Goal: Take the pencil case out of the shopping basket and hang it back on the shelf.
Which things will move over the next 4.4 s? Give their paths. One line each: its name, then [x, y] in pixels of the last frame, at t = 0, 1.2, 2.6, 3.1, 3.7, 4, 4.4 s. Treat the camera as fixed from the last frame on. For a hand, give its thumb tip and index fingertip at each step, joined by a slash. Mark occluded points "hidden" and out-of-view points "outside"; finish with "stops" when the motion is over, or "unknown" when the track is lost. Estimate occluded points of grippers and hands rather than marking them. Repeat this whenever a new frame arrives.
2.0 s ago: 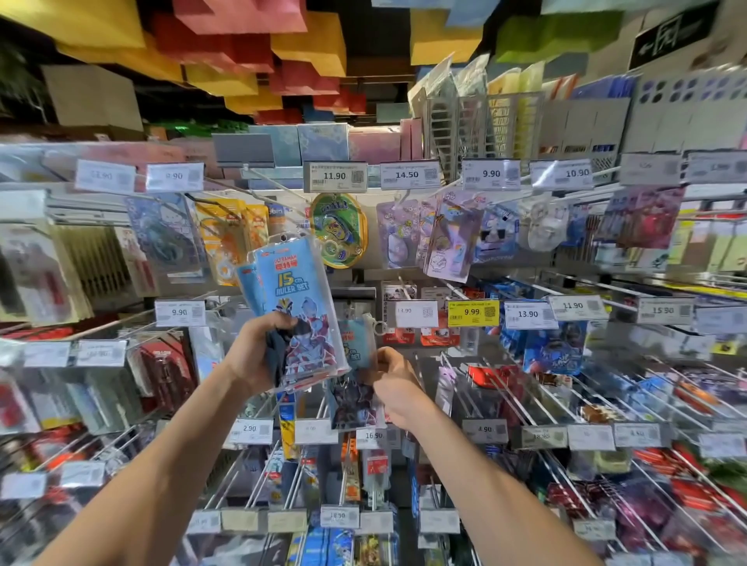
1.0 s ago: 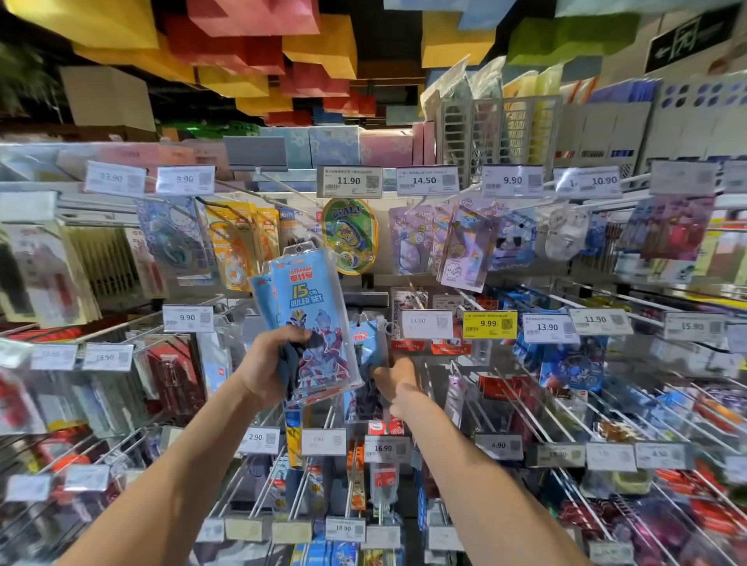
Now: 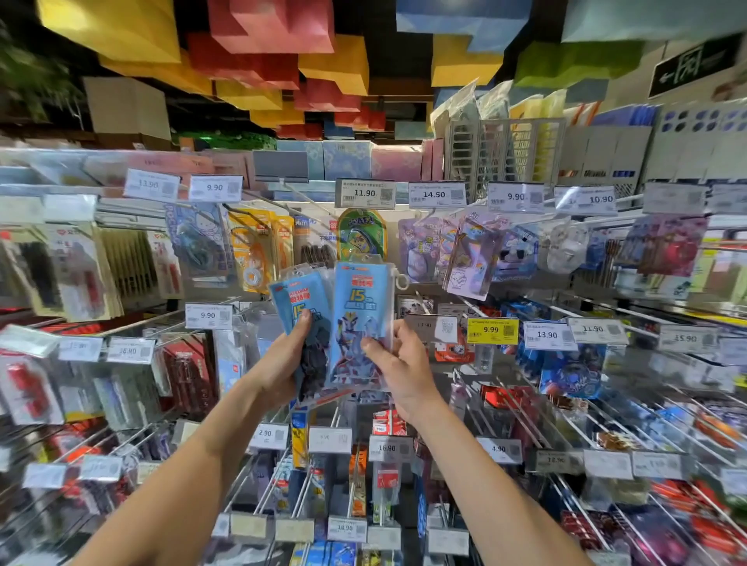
blue cartoon ruler set pack: [361, 324] [380, 382] hidden hidden hidden hidden hidden
blue cartoon ruler set pack: [303, 333] [320, 323] [321, 324] [367, 327] [386, 389] [377, 376] [374, 369]
left hand: [311, 309]/[336, 324] [312, 292]/[335, 302] [330, 306]/[345, 317] [319, 295]/[346, 325] [314, 295]/[346, 314] [317, 291]/[339, 313] [314, 293]/[339, 310]
right hand: [362, 343]/[369, 335] [382, 405]/[390, 391] [330, 342]/[350, 341] [376, 343]/[377, 333] [397, 407]/[404, 402] [394, 405]/[393, 394] [374, 397]/[381, 388]

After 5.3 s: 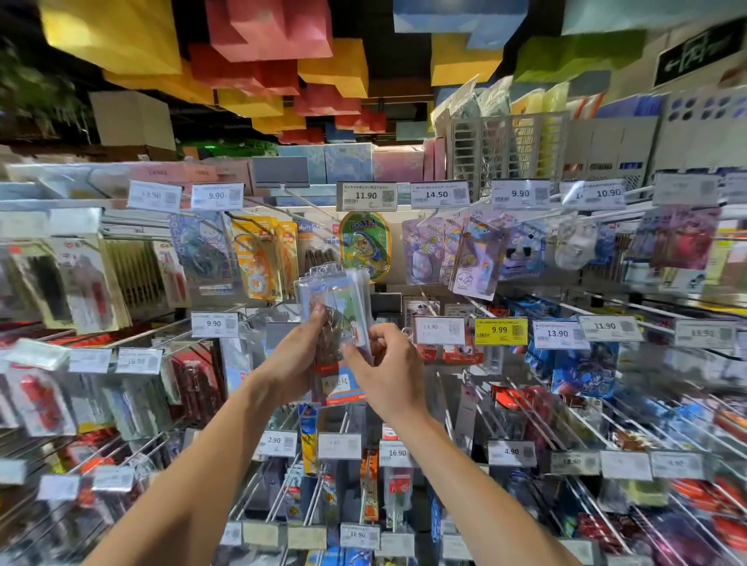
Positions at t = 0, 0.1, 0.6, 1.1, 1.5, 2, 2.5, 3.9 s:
clear compass set pack with orange trim: [337, 336] [343, 336] [343, 335] [342, 335] [369, 323] [404, 404] [394, 391] [385, 356]
clear compass set pack with orange trim: hidden hidden hidden hidden [321, 323] [338, 338] [338, 339] [340, 344]
left hand: [327, 303]/[353, 330] [330, 303]/[350, 330] [322, 303]/[352, 325] [320, 299]/[343, 316] [330, 303]/[346, 328] [335, 308]/[344, 329] [334, 309]/[346, 327] [341, 319]/[349, 335]
right hand: [345, 342]/[363, 349] [347, 343]/[368, 353] [364, 327]/[366, 331] [339, 336]/[349, 341] [374, 320]/[372, 316] [407, 405]/[399, 406] [405, 393]/[397, 392] [403, 352]/[397, 373]

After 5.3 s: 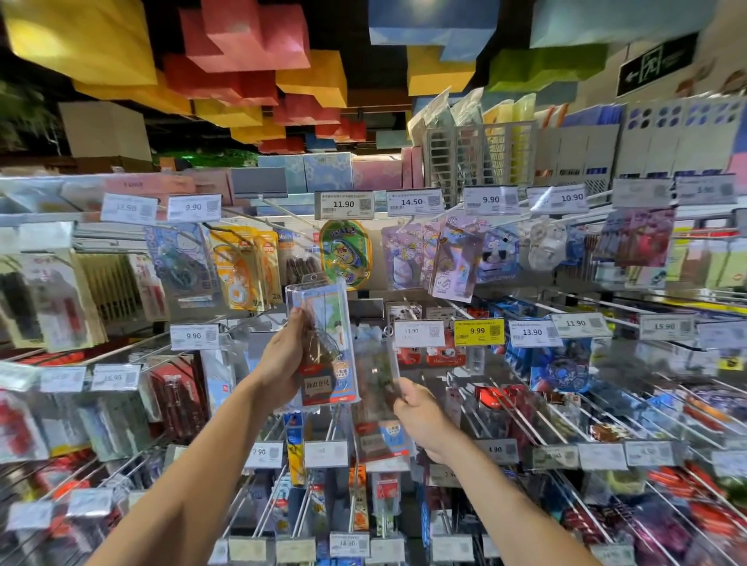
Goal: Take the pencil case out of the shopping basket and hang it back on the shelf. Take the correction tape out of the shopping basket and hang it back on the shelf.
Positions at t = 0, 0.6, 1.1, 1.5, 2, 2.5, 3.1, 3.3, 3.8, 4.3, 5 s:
clear compass set pack with orange trim: [381, 399] [368, 392] [367, 381] [371, 343] hidden hidden hidden hidden hidden hidden hidden
clear compass set pack with orange trim: [323, 343] [322, 342] [322, 345] [324, 343] [367, 392] [368, 393] [367, 384] [364, 382] [359, 372] [359, 372] hidden
left hand: [300, 308]/[321, 322] [299, 309]/[316, 328] [303, 310]/[319, 323] [306, 306]/[324, 333] [295, 299]/[333, 313] [301, 304]/[336, 317] [306, 307]/[335, 316] [311, 317]/[335, 323] [360, 434]/[355, 421] outside/[525, 556] unknown
right hand: [399, 408]/[379, 396] [373, 396]/[366, 388] [389, 383]/[381, 388] [363, 343]/[358, 365] [383, 407]/[376, 397] [393, 408]/[380, 393] [384, 390]/[391, 390] [380, 392]/[385, 394] [407, 446]/[410, 438] outside unknown

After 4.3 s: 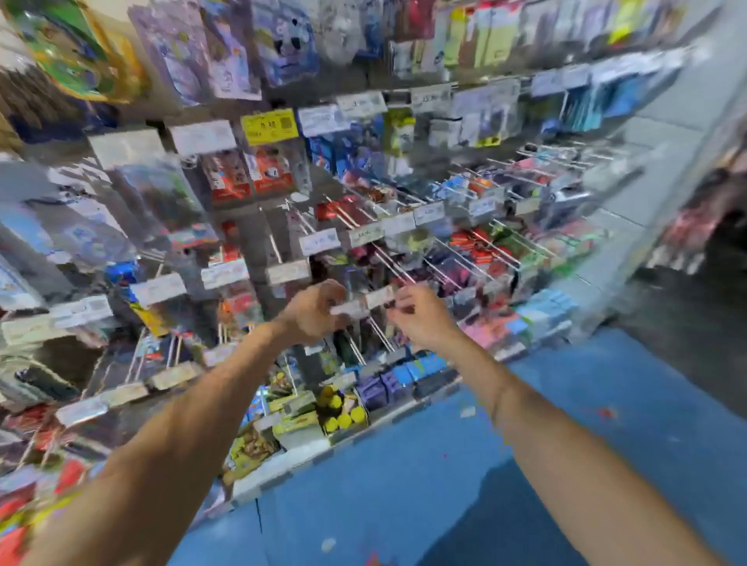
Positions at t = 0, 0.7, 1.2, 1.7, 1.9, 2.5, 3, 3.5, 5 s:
left hand: [355, 323]/[342, 298] outside unknown
right hand: [387, 314]/[394, 303] outside unknown

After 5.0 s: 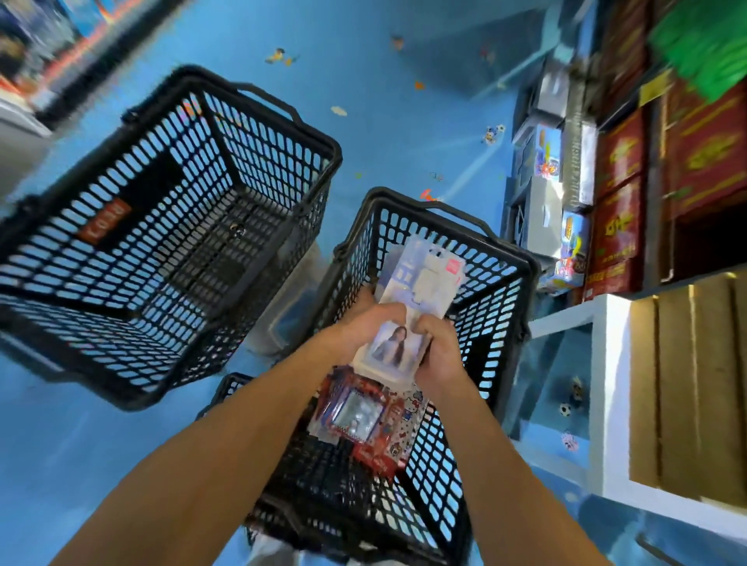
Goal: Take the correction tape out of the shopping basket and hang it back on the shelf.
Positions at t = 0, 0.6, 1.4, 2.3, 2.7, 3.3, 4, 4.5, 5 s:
badge holder pack with portrait photo: [410, 313] [246, 388] hidden hidden hidden hidden hidden hidden hidden
stack of lavender badge holder packs: [400, 315] [237, 389] outside hidden hidden hidden hidden hidden hidden
left hand: [408, 318]/[387, 292] [210, 437]/[238, 354] unknown
right hand: [409, 329]/[398, 315] [199, 427]/[248, 354] unknown

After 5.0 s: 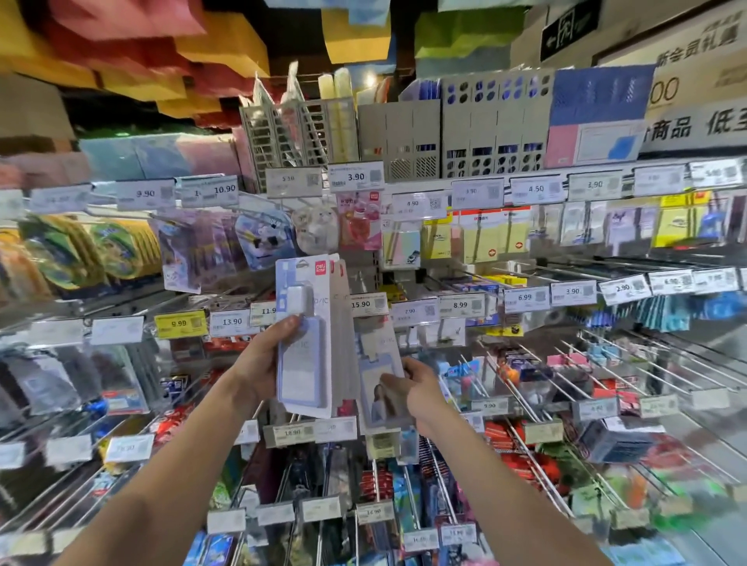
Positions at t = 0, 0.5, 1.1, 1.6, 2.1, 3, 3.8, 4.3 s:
lavender badge holder pack: [305, 334] [295, 321] [300, 325] [310, 357] [323, 386] [384, 386] [377, 358] [378, 356]
stack of lavender badge holder packs: [323, 335] [315, 325] [319, 328] [323, 359] [326, 393] [311, 346] [316, 333] [318, 339]
left hand: [312, 317]/[324, 331] [297, 316]/[315, 318] [288, 331]/[321, 325] [307, 352]/[334, 340] [325, 366]/[336, 363] [319, 343]/[331, 336] [313, 332]/[339, 324] [311, 342]/[339, 330]
right hand: [384, 381]/[383, 374] [382, 374]/[380, 365] [377, 369]/[373, 366] [381, 354]/[372, 364] [322, 389]/[342, 371] [374, 389]/[381, 372] [366, 358]/[368, 351] [375, 344]/[377, 355]

